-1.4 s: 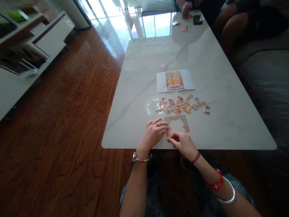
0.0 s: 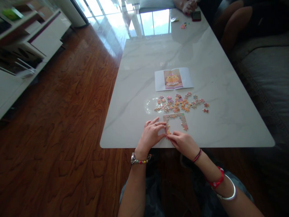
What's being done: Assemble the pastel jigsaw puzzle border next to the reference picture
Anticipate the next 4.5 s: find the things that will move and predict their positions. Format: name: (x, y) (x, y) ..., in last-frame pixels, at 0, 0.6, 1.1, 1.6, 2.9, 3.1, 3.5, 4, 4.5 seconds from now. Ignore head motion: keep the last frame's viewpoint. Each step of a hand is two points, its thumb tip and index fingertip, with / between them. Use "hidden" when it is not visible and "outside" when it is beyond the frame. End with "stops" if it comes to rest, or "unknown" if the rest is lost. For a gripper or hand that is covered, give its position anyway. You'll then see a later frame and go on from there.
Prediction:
left hand: (166, 134)/(167, 130) (166, 134)/(167, 130) (166, 134)/(167, 131) (160, 124)/(164, 117) (160, 105)/(157, 93) (160, 105)/(157, 93) (163, 113)/(163, 104) (161, 118)/(162, 111) (162, 117)/(163, 111)
right hand: (170, 140)/(167, 140) (174, 137)/(170, 137) (171, 139)/(168, 139) (198, 112)/(196, 111) (193, 100)/(195, 91) (192, 100)/(194, 90) (197, 101)/(196, 105) (195, 106)/(198, 112) (194, 106)/(197, 112)

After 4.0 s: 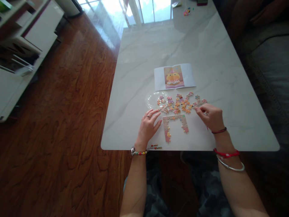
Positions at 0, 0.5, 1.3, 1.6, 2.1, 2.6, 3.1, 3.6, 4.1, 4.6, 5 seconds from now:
small pink jigsaw piece: (168, 140) (168, 140) (167, 140) (167, 140) (170, 139) (177, 125) (170, 138) (168, 140) (168, 140) (178, 133) (187, 126)
left hand: (160, 121)/(162, 114) (162, 120)/(163, 113) (167, 133)/(172, 119) (167, 134)/(172, 119) (167, 133)/(173, 120) (172, 128)/(172, 127) (163, 124)/(162, 123) (165, 132)/(168, 128) stops
right hand: (197, 109)/(200, 115) (196, 109)/(199, 114) (169, 140)/(170, 141) (170, 141)/(172, 143) (174, 139)/(173, 139) (177, 129)/(174, 122) (171, 140)/(168, 135) (169, 140)/(168, 142) (167, 142)/(169, 142) (168, 139)/(167, 140) (167, 138)/(167, 139)

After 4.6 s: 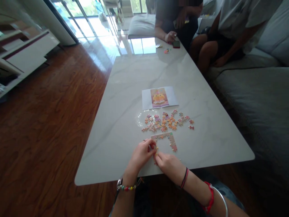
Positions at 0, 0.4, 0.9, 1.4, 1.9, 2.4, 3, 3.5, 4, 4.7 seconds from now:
small pink jigsaw piece: (167, 152) (175, 143) (185, 134) stops
left hand: (153, 151)/(156, 147) (153, 150)/(156, 148) (154, 151)/(156, 148) (158, 137)/(157, 133) (151, 140)/(152, 137) (155, 154)/(157, 149) (154, 156)/(157, 149) (154, 156)/(157, 149) (155, 159)/(157, 149) (160, 162)/(159, 141)
right hand: (158, 161)/(157, 162) (157, 159)/(157, 160) (186, 134)/(186, 136) (191, 122)/(191, 122) (178, 131)/(177, 128) (156, 160)/(157, 163) (158, 166)/(156, 163) (159, 165)/(156, 162) (159, 167)/(156, 162) (175, 146)/(171, 139)

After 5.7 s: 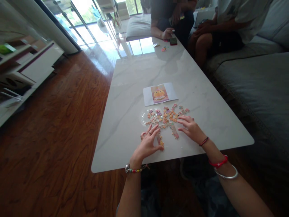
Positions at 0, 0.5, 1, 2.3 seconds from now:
small pink jigsaw piece: (185, 125) (185, 125) (185, 125) (177, 136)
left hand: (162, 148)/(161, 130) (160, 126)/(158, 119) (165, 127)/(164, 120) (167, 133)/(168, 127)
right hand: (179, 128)/(176, 122) (195, 121)/(193, 116) (192, 120)/(192, 120) (179, 138)/(176, 136)

